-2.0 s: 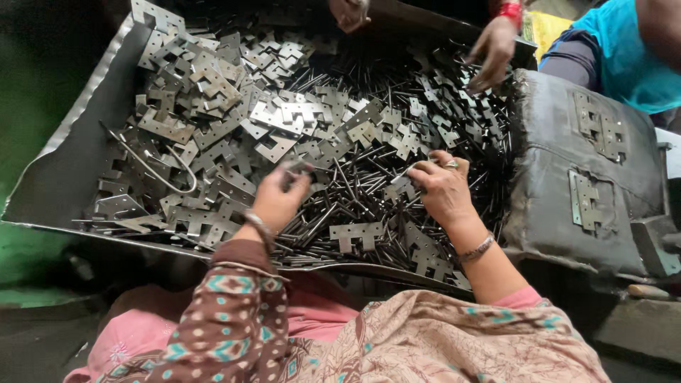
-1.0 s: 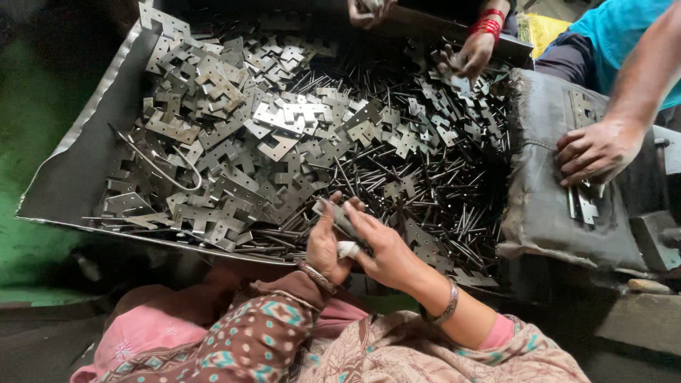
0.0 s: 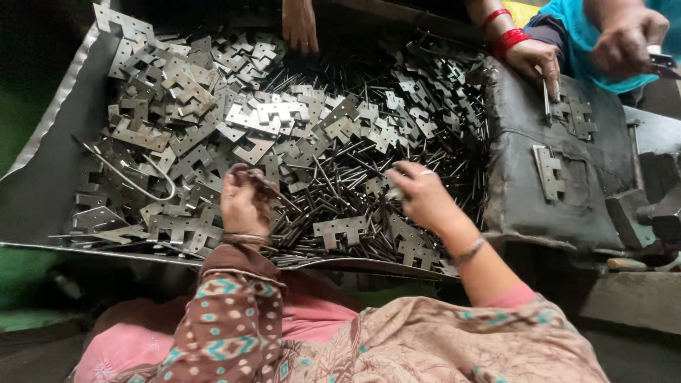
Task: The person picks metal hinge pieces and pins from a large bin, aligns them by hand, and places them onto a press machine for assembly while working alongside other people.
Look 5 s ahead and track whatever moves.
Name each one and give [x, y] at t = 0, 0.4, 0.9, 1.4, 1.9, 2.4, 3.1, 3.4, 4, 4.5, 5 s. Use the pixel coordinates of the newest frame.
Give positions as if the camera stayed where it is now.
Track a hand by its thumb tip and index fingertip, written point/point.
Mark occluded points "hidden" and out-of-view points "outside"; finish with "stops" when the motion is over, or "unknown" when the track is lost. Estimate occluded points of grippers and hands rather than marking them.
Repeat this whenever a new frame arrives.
steel hinge leaf: [253, 183] [287, 199] [297, 211] [319, 247] [510, 158] [549, 182] [549, 182] [549, 182] hidden hidden hidden
steel hinge leaf: [379, 187] [379, 188] [402, 184] [339, 226] [510, 159] [549, 182] [549, 182] [549, 182] hidden hidden hidden
steel hinge pin: [279, 196] [292, 203] [307, 212] [322, 221] [421, 204] [538, 184] [538, 184] [538, 184] hidden hidden hidden
steel hinge leaf: [340, 231] [340, 231] [340, 231] [340, 231] [340, 231] [340, 231] [419, 182] [430, 169] [384, 164] [341, 239] [569, 151]
steel hinge leaf: hidden hidden hidden hidden hidden hidden hidden [258, 185] [176, 180] [336, 231] [569, 151]
left hand: [263, 172]/[256, 165] [298, 206]/[280, 203] [296, 215]/[298, 206] [298, 210]/[327, 204] [267, 214]/[267, 187] [275, 215]/[288, 189] [267, 223]/[272, 206] [268, 235]/[283, 206] [206, 191]/[185, 164] [334, 210]/[349, 216] [226, 212]/[222, 199]
right hand: [400, 192]/[389, 171] [386, 202]/[369, 177] [446, 189]/[425, 193] [363, 234]/[354, 202] [516, 165]/[520, 149] [385, 228]/[359, 207] [442, 178]/[442, 162] [426, 174]/[436, 143] [382, 169]/[376, 153] [350, 240]/[338, 210] [571, 179]/[586, 152]

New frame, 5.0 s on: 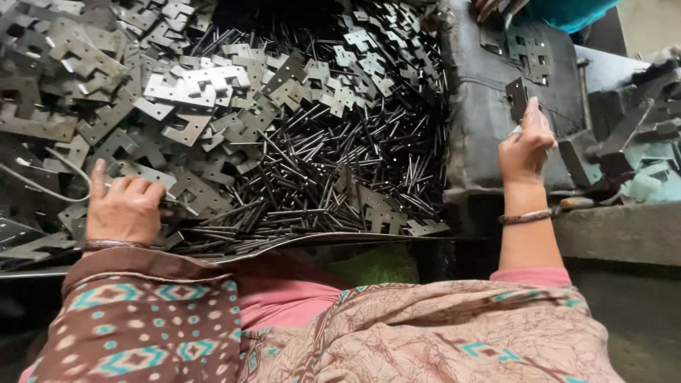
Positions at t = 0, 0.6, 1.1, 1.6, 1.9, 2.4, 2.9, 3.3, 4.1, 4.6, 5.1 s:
steel hinge leaf: [518, 99] [504, 129] [504, 129] hidden hidden hidden hidden hidden hidden hidden hidden
steel hinge leaf: [518, 99] [504, 129] [504, 129] hidden hidden hidden hidden hidden hidden hidden hidden
steel hinge leaf: [147, 178] [142, 187] [239, 212] [162, 202] [240, 256] [246, 226] [504, 105] [482, 133] hidden hidden hidden
steel hinge leaf: [380, 211] [358, 199] [368, 193] [334, 152] [322, 204] [275, 214] [504, 104] [482, 133] hidden hidden hidden
steel hinge leaf: hidden hidden [137, 192] [137, 192] [137, 192] [137, 192] [145, 185] [200, 207] [212, 191] [287, 209] [511, 100]
steel hinge leaf: hidden hidden hidden [290, 212] [290, 212] [290, 212] [290, 212] [283, 211] [381, 157] [301, 217] [511, 100]
left hand: [166, 207]/[158, 194] [102, 168]/[125, 163] [250, 208]/[251, 206] [208, 180]/[214, 179] [264, 214]/[282, 198] [293, 204]/[308, 192] [177, 213]/[168, 197] [132, 192]/[199, 196] [230, 177]/[237, 179] [275, 189]/[296, 189] [215, 211]/[182, 184]
right hand: [522, 128]/[534, 98] [374, 217]/[367, 187] [382, 210]/[378, 197] [358, 156]/[352, 146] [351, 197]/[347, 183] [321, 218]/[304, 186] [508, 123]/[517, 99] [292, 229]/[303, 201] [389, 150]/[393, 134] [307, 219]/[291, 186] [516, 124]/[533, 93]

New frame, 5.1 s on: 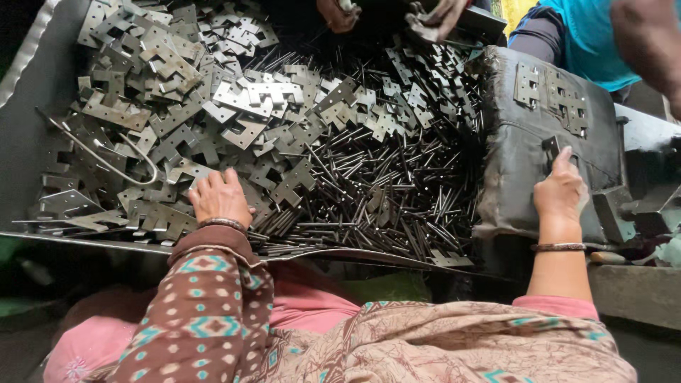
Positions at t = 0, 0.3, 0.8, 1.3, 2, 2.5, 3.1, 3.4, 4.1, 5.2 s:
steel hinge leaf: [555, 151] [559, 179] [559, 179] [559, 179] [559, 179] [559, 179] [559, 179] [559, 179] [559, 179] hidden
steel hinge leaf: [555, 151] [559, 179] [559, 179] [559, 179] [559, 179] [559, 179] [559, 179] [559, 179] [559, 179] hidden
steel hinge leaf: hidden [302, 204] [277, 200] [333, 225] [327, 227] [385, 194] [635, 188] [585, 182] stops
steel hinge leaf: hidden hidden [410, 215] [434, 205] [343, 222] [385, 194] [635, 188] [585, 182] stops
steel hinge leaf: hidden hidden hidden hidden hidden hidden hidden hidden [214, 177] [250, 180]
steel hinge leaf: [451, 259] [451, 259] [451, 259] [451, 259] [451, 259] [451, 259] [451, 259] [451, 259] [448, 256] [409, 207]
left hand: [253, 209]/[229, 179] [304, 203]/[309, 199] [290, 205]/[284, 164] [324, 229]/[327, 225] [306, 202]/[337, 201] [310, 196]/[322, 184] [219, 198]/[185, 170] [212, 181]/[165, 169] [228, 184]/[213, 161] [280, 198]/[286, 171]
right hand: [558, 175]/[579, 147] [407, 202]/[400, 171] [408, 216]/[399, 207] [452, 190]/[452, 181] [379, 245]/[347, 244] [406, 208]/[397, 185] [631, 195]/[651, 171] [580, 190]/[593, 176] [458, 253]/[459, 255] [421, 221]/[414, 211]

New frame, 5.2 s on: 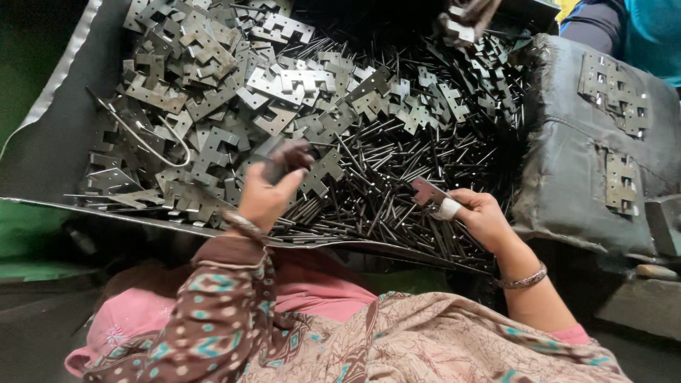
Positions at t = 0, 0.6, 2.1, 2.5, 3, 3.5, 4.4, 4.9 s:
steel hinge leaf: [271, 160] [259, 157] [506, 165] [631, 166] [632, 182] stops
steel hinge leaf: [431, 195] [421, 188] [505, 165] [629, 166] [632, 182] stops
left hand: [300, 179]/[307, 152] [287, 164]/[287, 163] [266, 196]/[252, 169] [270, 194]/[251, 163] [271, 194]/[260, 161] [427, 248]/[430, 200] [336, 347]/[349, 333] [310, 368]/[321, 357]
right hand: [443, 210]/[436, 199] [430, 206]/[425, 187] [523, 187]/[523, 157] [618, 194]/[632, 167] [672, 187]/outside [452, 228]/[463, 223] [356, 359]/[371, 360] outside

